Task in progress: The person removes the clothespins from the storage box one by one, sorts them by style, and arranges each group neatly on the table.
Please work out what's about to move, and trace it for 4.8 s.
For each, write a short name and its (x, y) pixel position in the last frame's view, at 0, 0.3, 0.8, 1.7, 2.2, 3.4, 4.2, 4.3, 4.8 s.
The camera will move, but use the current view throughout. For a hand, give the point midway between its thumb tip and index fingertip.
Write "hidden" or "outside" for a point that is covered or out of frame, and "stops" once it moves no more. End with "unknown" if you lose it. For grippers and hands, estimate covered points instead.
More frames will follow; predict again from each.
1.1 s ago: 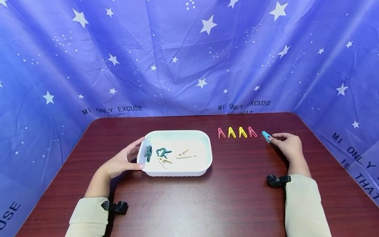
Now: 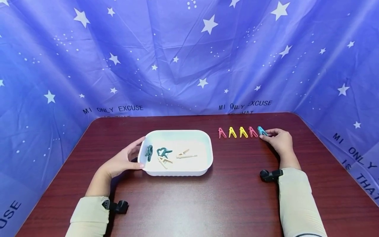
right hand: (267, 135) (268, 135) (265, 127) (245, 125) (237, 128) (203, 137) (177, 136) (176, 137) (173, 134)

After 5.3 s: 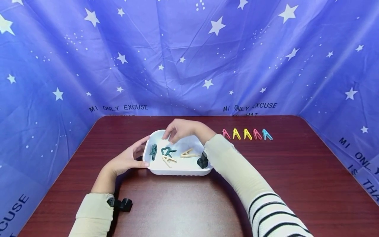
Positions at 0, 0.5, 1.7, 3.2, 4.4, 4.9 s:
dark green round clip: (168, 151) (169, 154) (172, 157) (188, 138) (222, 138) (233, 142)
right hand: (170, 143) (172, 155) (175, 155) (192, 138) (226, 139) (239, 143)

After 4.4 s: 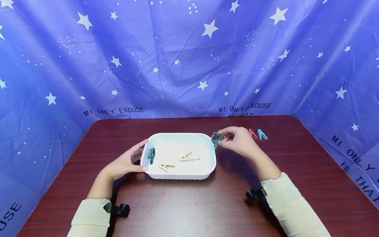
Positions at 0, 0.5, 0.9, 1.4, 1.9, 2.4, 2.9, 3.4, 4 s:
dark green round clip: (217, 139) (229, 142) (234, 145) (234, 149) stops
right hand: (222, 140) (234, 143) (240, 145) (240, 150) (241, 151) (242, 148) (239, 144) (227, 139) (209, 136)

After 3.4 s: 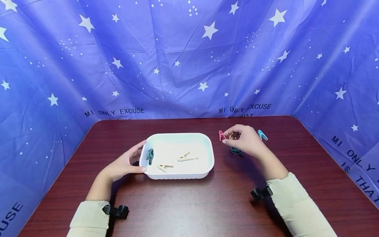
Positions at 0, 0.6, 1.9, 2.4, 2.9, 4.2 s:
right hand: (227, 139) (209, 136) (173, 136) (161, 139) (155, 146) (158, 156)

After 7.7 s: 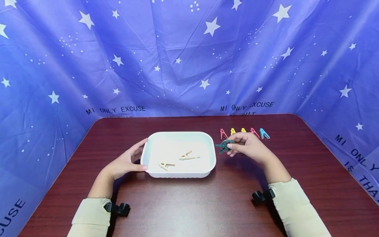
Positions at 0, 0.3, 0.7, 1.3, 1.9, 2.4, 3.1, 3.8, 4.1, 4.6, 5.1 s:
dark green round clip: (225, 146) (232, 146) (243, 144) (251, 146) stops
right hand: (230, 146) (237, 145) (248, 145) (258, 144) (259, 147) (260, 147) (259, 147) (248, 138) (233, 135) (217, 131) (203, 131)

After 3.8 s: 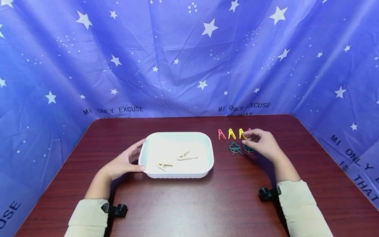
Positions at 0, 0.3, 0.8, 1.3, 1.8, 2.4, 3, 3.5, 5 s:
right hand: (246, 139) (231, 135) (215, 132) (201, 131) (190, 132) (181, 141) (181, 155) (184, 160) (182, 156)

